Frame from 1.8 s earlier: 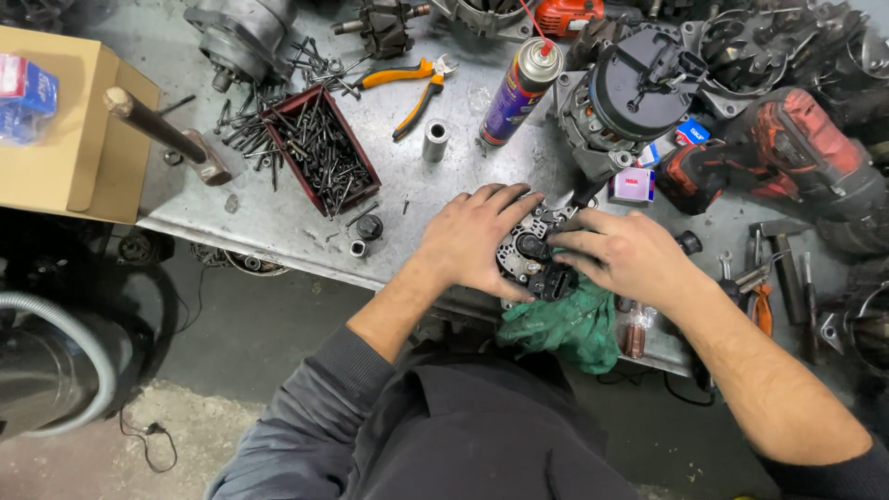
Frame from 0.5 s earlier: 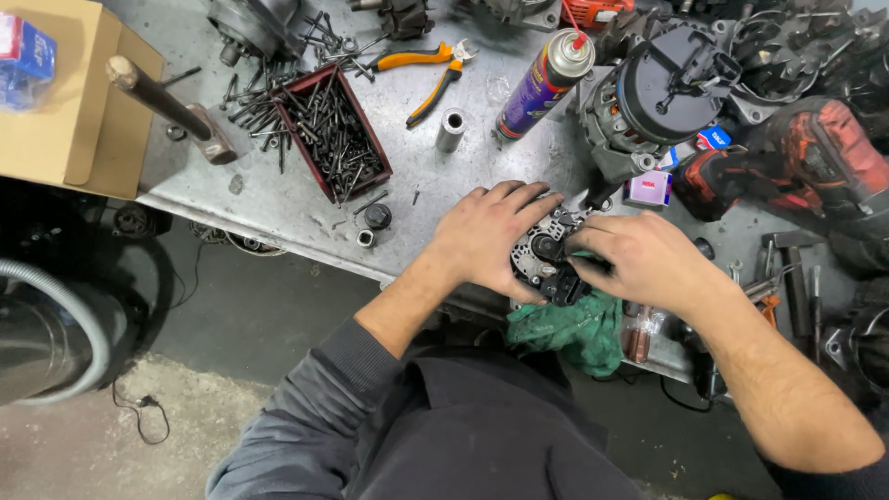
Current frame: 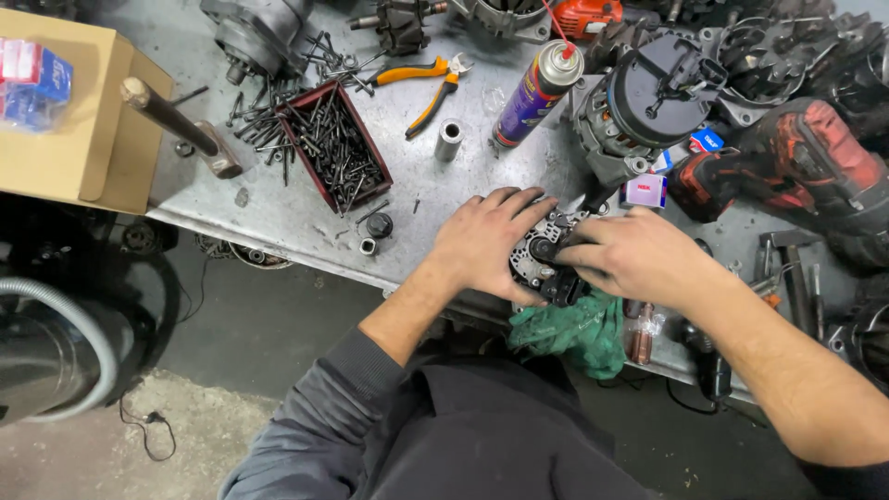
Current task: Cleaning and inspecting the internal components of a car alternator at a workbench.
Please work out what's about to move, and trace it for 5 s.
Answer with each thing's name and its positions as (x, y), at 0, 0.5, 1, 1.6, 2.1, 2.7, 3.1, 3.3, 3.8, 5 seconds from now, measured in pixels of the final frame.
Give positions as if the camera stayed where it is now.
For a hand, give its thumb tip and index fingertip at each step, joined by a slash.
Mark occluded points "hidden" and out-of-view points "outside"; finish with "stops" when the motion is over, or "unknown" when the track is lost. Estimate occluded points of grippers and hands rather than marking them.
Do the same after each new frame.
open silver alternator with black regulator: (549, 258) (547, 259) (547, 257) (549, 256) (551, 257) (551, 256) (542, 249) stops
green rag: (574, 326) (575, 325) (577, 326) (582, 324) (582, 323) (589, 318) (586, 310) (606, 295) (605, 301) (573, 309)
left hand: (541, 307)/(553, 196) (541, 308)/(552, 195) (543, 308)/(549, 196) (546, 308)/(550, 195) (548, 308)/(556, 195) (552, 303)/(549, 193) (555, 298)/(528, 194) (549, 302)/(527, 195) (542, 291)/(528, 192) (560, 301)/(528, 193)
right hand: (580, 268)/(570, 256) (570, 266)/(568, 239) (567, 256)/(573, 236) (596, 271)/(584, 255) (603, 302)/(572, 270) (612, 305)/(586, 267) (608, 287)/(628, 276) (560, 291)/(571, 269) (520, 320)/(569, 254) (571, 294)/(606, 247)

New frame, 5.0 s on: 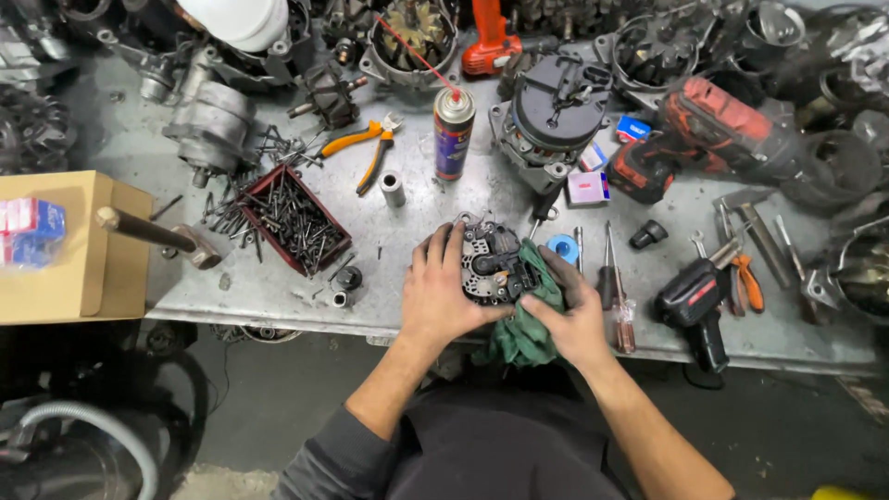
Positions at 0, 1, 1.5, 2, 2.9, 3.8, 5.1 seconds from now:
open silver alternator with black regulator: (486, 265) (487, 267) (486, 270) (486, 270) (489, 273) (510, 228) (506, 238)
green rag: (528, 317) (545, 325) (543, 338) (541, 339) (541, 345) (553, 321) (541, 330)
left hand: (510, 312)/(458, 222) (499, 321)/(477, 216) (493, 323)/(482, 215) (492, 323)/(482, 216) (499, 330)/(482, 221) (502, 282)/(507, 196) (501, 290)/(508, 207)
right hand: (521, 302)/(543, 253) (554, 297)/(542, 289) (537, 304)/(527, 284) (534, 302)/(537, 297) (521, 293)/(527, 280) (554, 241)/(556, 217) (554, 269)/(566, 263)

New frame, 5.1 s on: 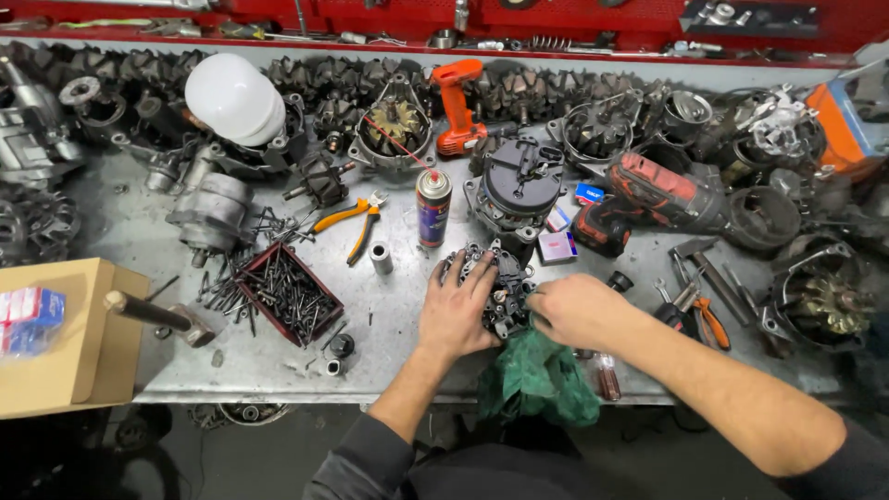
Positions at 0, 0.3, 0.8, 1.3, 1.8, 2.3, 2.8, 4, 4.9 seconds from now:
green rag: (536, 379) (536, 373) (530, 374) (535, 349) (547, 361) (540, 367) (540, 363) (537, 373) (535, 373)
left hand: (494, 344)/(494, 267) (494, 344)/(496, 267) (492, 344)/(493, 267) (488, 338)/(494, 266) (493, 343)/(497, 266) (478, 346)/(500, 272) (496, 368)/(498, 266) (486, 347)/(488, 260) (482, 347)/(487, 264)
right hand: (541, 320)/(552, 313) (543, 320)/(553, 310) (516, 298)/(524, 284) (509, 340)/(515, 287) (556, 315)/(552, 296) (526, 330)/(540, 315) (526, 294)/(517, 283) (554, 305)/(515, 281) (529, 313)/(519, 305)

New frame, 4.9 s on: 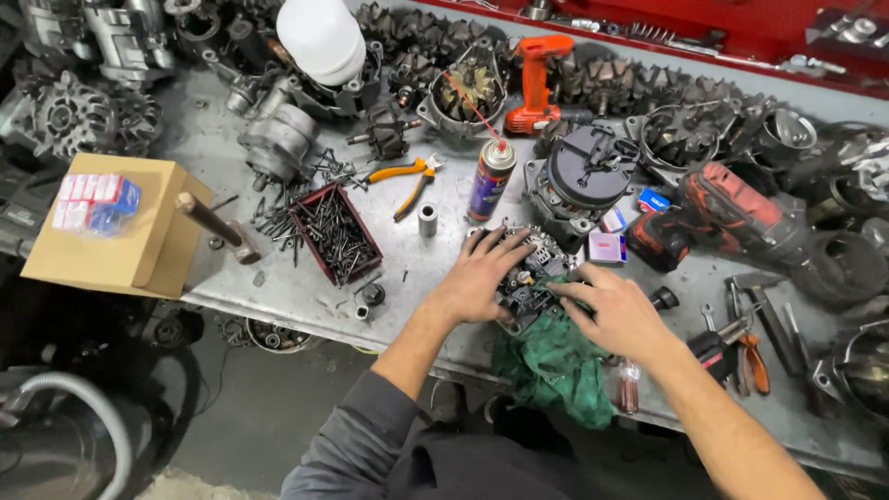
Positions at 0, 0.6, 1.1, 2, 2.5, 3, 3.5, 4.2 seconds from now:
green rag: (556, 361) (556, 360) (555, 360) (556, 358) (534, 351) (572, 346) (575, 343) (575, 331)
left hand: (508, 324)/(532, 243) (507, 320)/(532, 244) (506, 318)/(534, 243) (506, 317)/(535, 242) (524, 321)/(525, 241) (514, 302)/(519, 243) (513, 294)/(519, 243) (511, 286)/(520, 244)
right hand: (564, 301)/(555, 291) (577, 335)/(561, 289) (577, 333)/(554, 286) (571, 332)/(549, 288) (550, 331)/(575, 279) (510, 348)/(546, 296) (499, 345)/(540, 284) (501, 323)/(548, 249)

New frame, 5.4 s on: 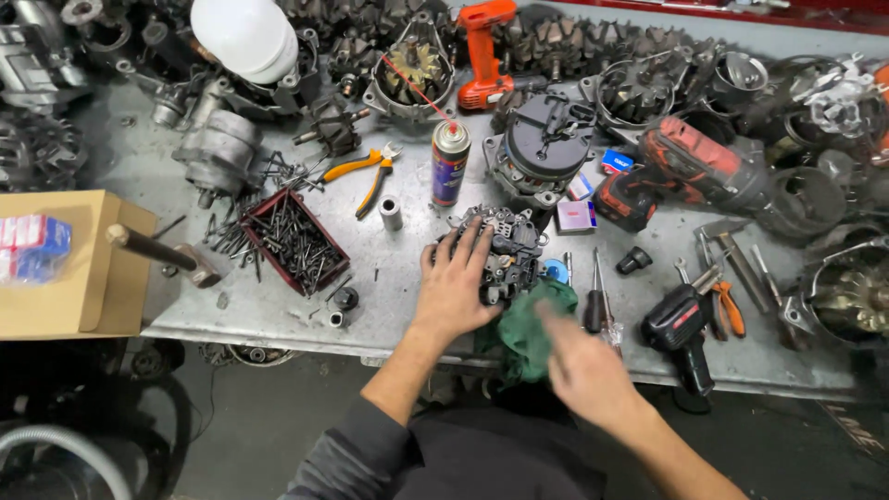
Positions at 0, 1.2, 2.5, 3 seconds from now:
green rag: (528, 329) (529, 327) (551, 337) (585, 367)
left hand: (495, 305)/(488, 224) (496, 305)/(487, 226) (519, 364)/(500, 313) (518, 359)/(510, 334)
right hand: (553, 351)/(541, 303) (537, 326)/(531, 300) (583, 354)/(609, 332) (635, 433)/(654, 409)

